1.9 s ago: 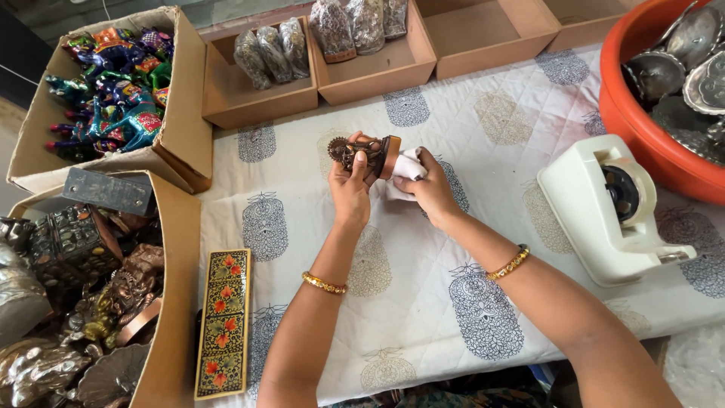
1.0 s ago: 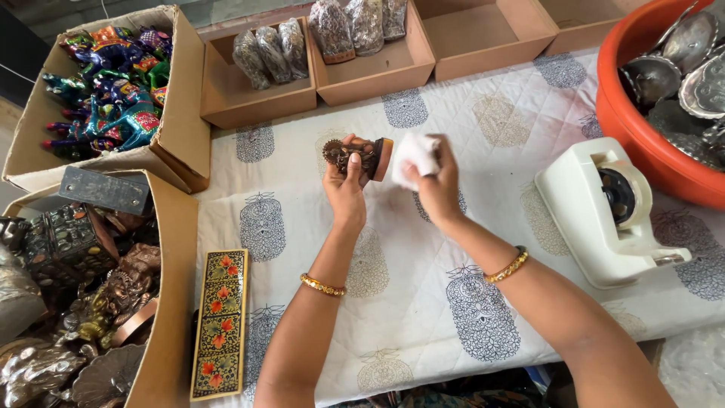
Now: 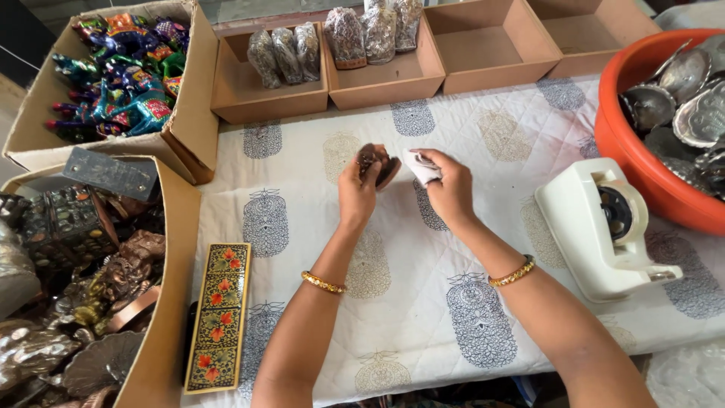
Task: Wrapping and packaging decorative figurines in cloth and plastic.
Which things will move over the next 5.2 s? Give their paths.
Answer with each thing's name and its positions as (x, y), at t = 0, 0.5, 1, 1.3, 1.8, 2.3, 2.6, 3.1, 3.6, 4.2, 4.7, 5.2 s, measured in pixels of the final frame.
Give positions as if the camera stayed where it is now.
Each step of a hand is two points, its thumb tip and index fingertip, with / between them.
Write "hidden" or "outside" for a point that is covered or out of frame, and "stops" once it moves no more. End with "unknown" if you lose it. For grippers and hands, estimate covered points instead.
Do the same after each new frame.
white wiping cloth: (421, 168) (383, 210) (412, 165) (377, 188) (403, 165) (383, 193) (399, 157) (383, 188) (388, 164) (393, 184) (381, 195) (394, 189)
left hand: (376, 160)/(378, 146) (378, 161)/(387, 153) (381, 182)/(370, 144) (382, 191)/(373, 142) (393, 187)/(368, 143) (375, 192)/(368, 144) (391, 187)/(385, 150) (387, 191)/(386, 149) (397, 191)/(392, 154) (390, 190)/(386, 147) (380, 197)/(382, 146) (389, 196)/(386, 145)
right hand: (427, 175)/(419, 152) (394, 200)/(382, 197) (417, 165)/(406, 151) (393, 185)/(368, 172) (416, 167)/(394, 151) (398, 187)/(377, 183) (406, 159)/(390, 138) (392, 187)/(377, 179) (400, 165)/(386, 149) (401, 182)/(394, 177) (394, 191)/(376, 183) (402, 181)/(387, 178)

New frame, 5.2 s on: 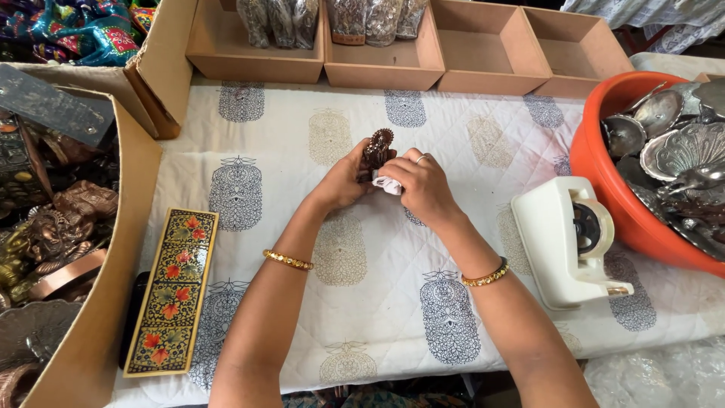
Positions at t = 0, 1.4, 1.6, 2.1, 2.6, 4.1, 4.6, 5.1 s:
white wiping cloth: (387, 185) (399, 182) (399, 178) (368, 200) (366, 210) (412, 165) (413, 164) (391, 168)
left hand: (378, 190)/(383, 139) (373, 194)/(381, 142) (383, 189)/(379, 141) (371, 152)/(381, 151) (371, 156)/(378, 154) (367, 159)/(366, 146) stops
right hand: (397, 178)/(382, 172) (410, 175)/(398, 172) (415, 176)/(400, 168) (375, 192)/(363, 184) (366, 201)/(361, 196) (394, 177)/(404, 163) (397, 178)/(411, 159) (397, 173)/(387, 154)

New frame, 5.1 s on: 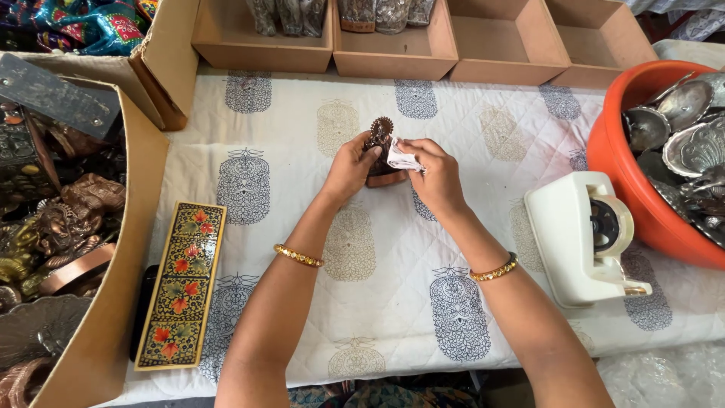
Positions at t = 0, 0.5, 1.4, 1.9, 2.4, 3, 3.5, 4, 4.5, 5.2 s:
small bronze deity figurine: (382, 153) (380, 148) (377, 173) (384, 153) (380, 168) (377, 140) (378, 141) (376, 168) (380, 163) (380, 150)
white wiping cloth: (402, 156) (397, 160) (381, 145) (414, 143) (392, 134) (388, 161) (393, 172) (391, 133) (390, 131) (405, 148)
left hand: (379, 149)/(377, 135) (380, 149)/(377, 134) (380, 165)/(385, 137) (382, 167)/(385, 134) (383, 164)/(387, 141) (378, 168)/(375, 130) stops
right hand: (409, 162)/(399, 143) (407, 168)/(401, 156) (395, 151)/(378, 134) (420, 148)/(411, 138) (398, 143)/(387, 127) (396, 168)/(392, 155) (402, 174)/(396, 166) (401, 149)/(388, 130) (404, 140)/(385, 119) (423, 151)/(402, 138)

